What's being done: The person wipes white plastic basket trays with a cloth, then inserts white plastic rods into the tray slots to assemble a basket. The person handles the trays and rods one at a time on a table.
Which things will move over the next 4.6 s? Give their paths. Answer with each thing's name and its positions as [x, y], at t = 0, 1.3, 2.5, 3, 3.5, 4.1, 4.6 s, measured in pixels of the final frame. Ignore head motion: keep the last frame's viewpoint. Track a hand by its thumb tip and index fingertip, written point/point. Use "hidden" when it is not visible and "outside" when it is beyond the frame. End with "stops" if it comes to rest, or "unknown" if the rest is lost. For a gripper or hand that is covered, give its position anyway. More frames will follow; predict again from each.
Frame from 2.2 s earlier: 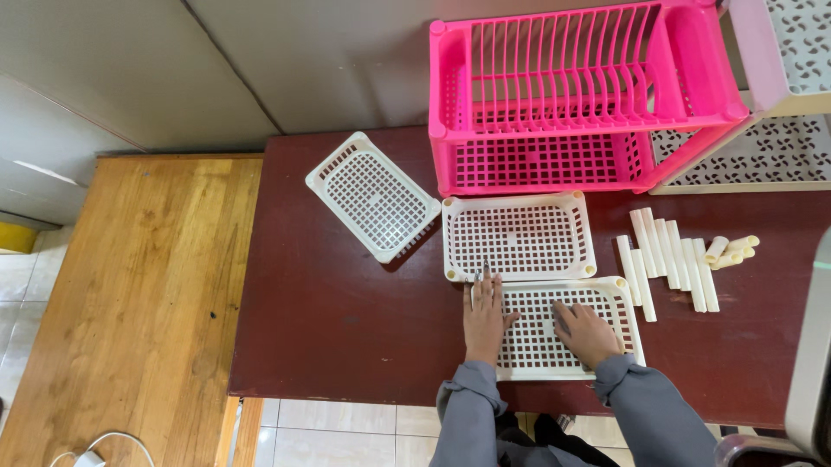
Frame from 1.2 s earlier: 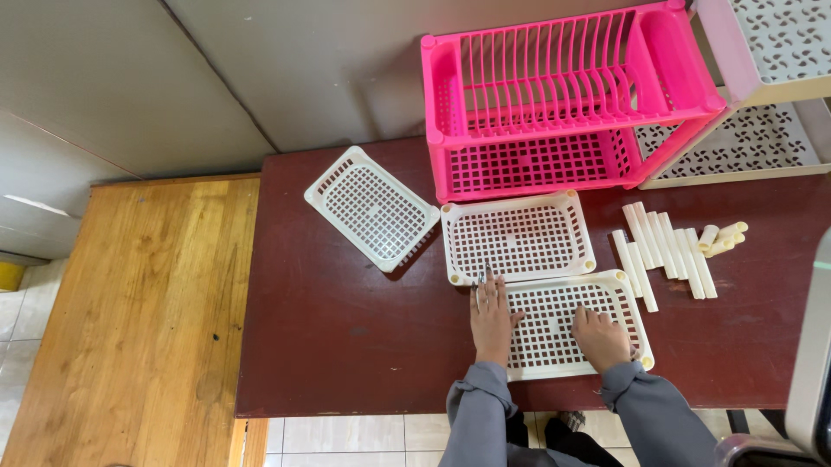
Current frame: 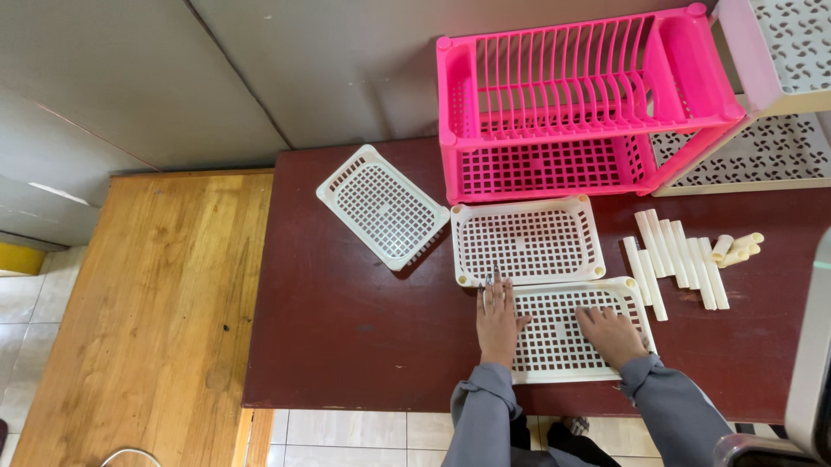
right hand: [590, 328]/[581, 306] [574, 341]/[565, 323] [583, 313]/[583, 297] [582, 307]/[596, 290] [578, 328]/[578, 309] [591, 315]/[589, 290] [584, 315]/[573, 289]

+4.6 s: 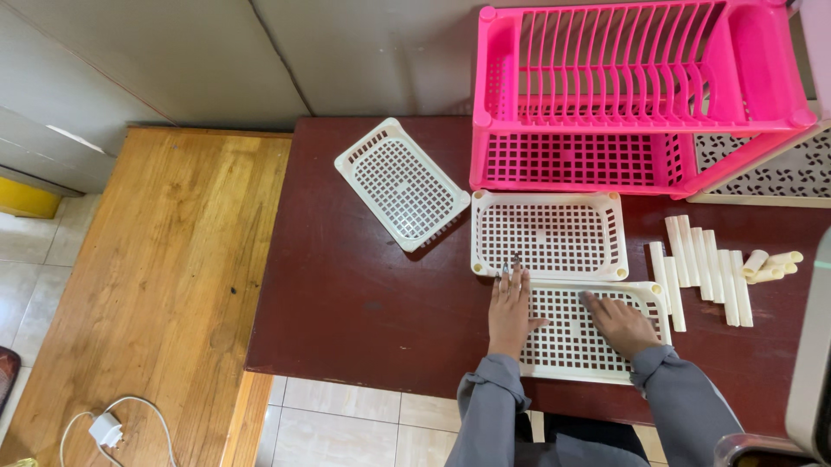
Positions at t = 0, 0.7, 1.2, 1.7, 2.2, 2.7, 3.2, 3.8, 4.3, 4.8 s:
white plastic basket tray: [580, 331] [583, 329] [583, 331] [584, 332] [585, 330] [587, 329] [616, 326] [605, 331] [595, 331] [599, 314]
gray cloth: [596, 307] [611, 309] [593, 318] [574, 323] [612, 315] [618, 323] [755, 290] [796, 328] [803, 330] [803, 330]
left hand: [548, 324]/[523, 269] [548, 323]/[524, 269] [549, 324]/[524, 270] [551, 326]/[525, 271] [555, 315]/[556, 290] [551, 367]/[559, 355] [588, 371]/[577, 359] [573, 381]/[561, 364] [531, 347]/[505, 329] [527, 335]/[517, 329]
right hand: [593, 317]/[586, 290] [607, 318]/[610, 294] [597, 329]/[592, 300] [578, 337]/[568, 314] [609, 325]/[611, 305] [606, 314]/[609, 306] [758, 274]/[771, 264] [794, 310]/[826, 293] [700, 326]/[709, 308] [681, 328]/[684, 307]

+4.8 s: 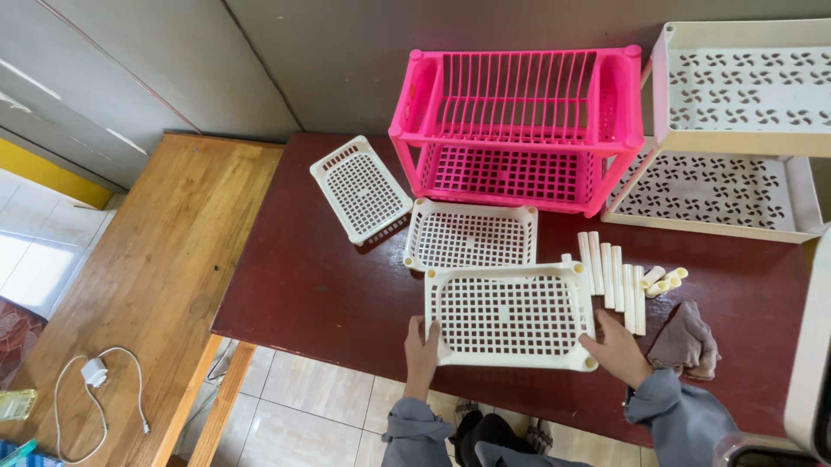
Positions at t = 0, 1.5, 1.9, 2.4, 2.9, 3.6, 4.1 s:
white plastic basket tray: [506, 314] [484, 283] [471, 279] [466, 272] [415, 255] [367, 224] [348, 202]
white plastic basket tray: [361, 191] [361, 191] [361, 191] [359, 193] [317, 205] [256, 184] [340, 233]
left hand: [435, 321]/[431, 317] [402, 287]/[419, 292] [360, 258]/[360, 257] [360, 234]/[359, 244] [286, 237]/[291, 234] [204, 221]/[213, 214] [284, 226]/[296, 220]
right hand: [583, 337]/[590, 319] [549, 275]/[546, 286] [529, 270]/[519, 276] [517, 272]/[512, 283] [463, 254]/[459, 260] [396, 229]/[413, 226] [431, 219]/[416, 223]

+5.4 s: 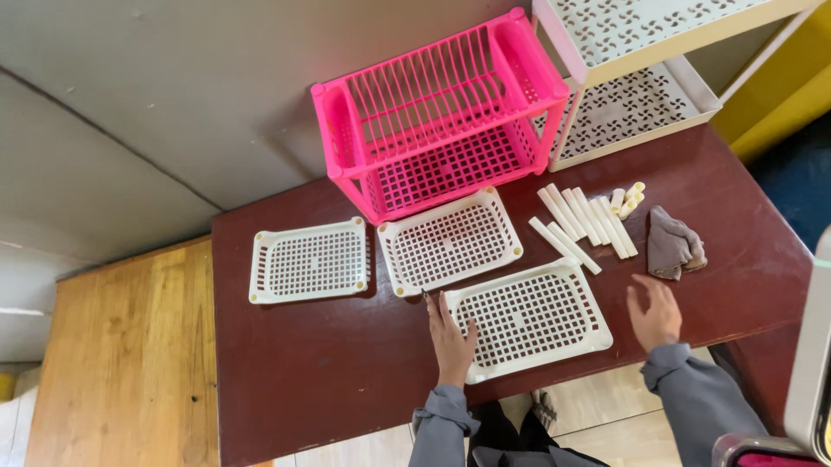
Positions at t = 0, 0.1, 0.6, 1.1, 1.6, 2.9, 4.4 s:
gray cloth: [673, 244] [673, 244] [685, 269] [571, 297] [558, 311] [550, 320] [546, 333]
left hand: [471, 319]/[441, 293] [474, 330]/[445, 298] [469, 335]/[449, 300] [472, 338]/[449, 302] [473, 337]/[454, 300] [542, 358]/[511, 317] [548, 356]/[513, 310]
right hand: [630, 289]/[637, 275] [649, 283]/[657, 257] [664, 291]/[692, 269] [577, 320]/[572, 282] [562, 334]/[552, 306] [551, 328]/[553, 293] [548, 347]/[544, 321]

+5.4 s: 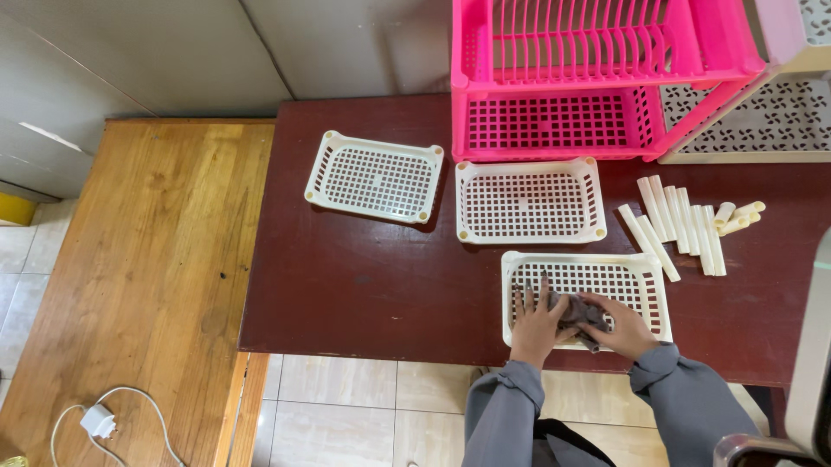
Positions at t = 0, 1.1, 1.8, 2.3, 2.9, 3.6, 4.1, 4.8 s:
white plastic basket tray: [584, 300] [566, 300] [571, 300] stops
gray cloth: [579, 317] [523, 284] [531, 287] [515, 289] [539, 295] [522, 288] [524, 289] [534, 290]
left hand: [579, 331]/[566, 293] [518, 293]/[513, 276] [531, 297]/[528, 279] [516, 299]/[519, 283] [537, 313]/[544, 292] [517, 305]/[523, 286] [522, 305]/[525, 289] [532, 304]/[534, 287]
right hand: [581, 328]/[581, 293] [595, 343]/[594, 282] stops

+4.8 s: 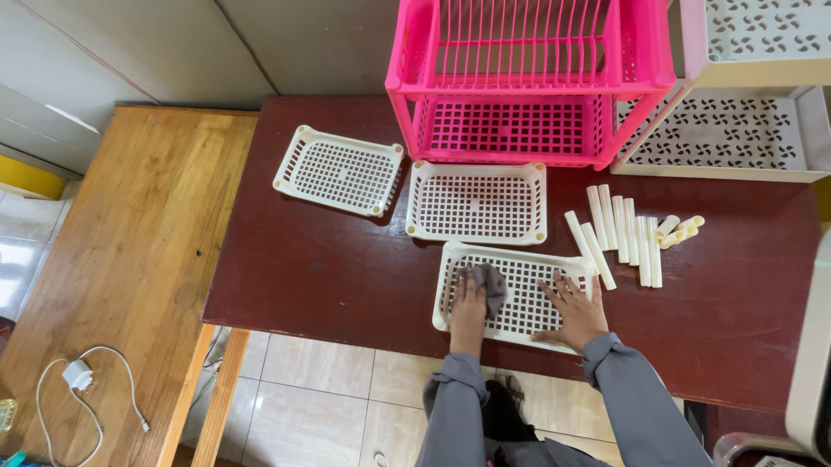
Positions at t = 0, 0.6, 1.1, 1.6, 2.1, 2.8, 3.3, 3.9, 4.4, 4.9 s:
right hand: [531, 342]/[540, 283] [534, 342]/[542, 283] [540, 326]/[545, 285] [539, 326]/[543, 286] [544, 327]/[545, 290] [735, 311]/[738, 296] [757, 333]/[755, 315] [744, 314]/[737, 293] [704, 269]/[685, 248] [524, 332]/[535, 281]

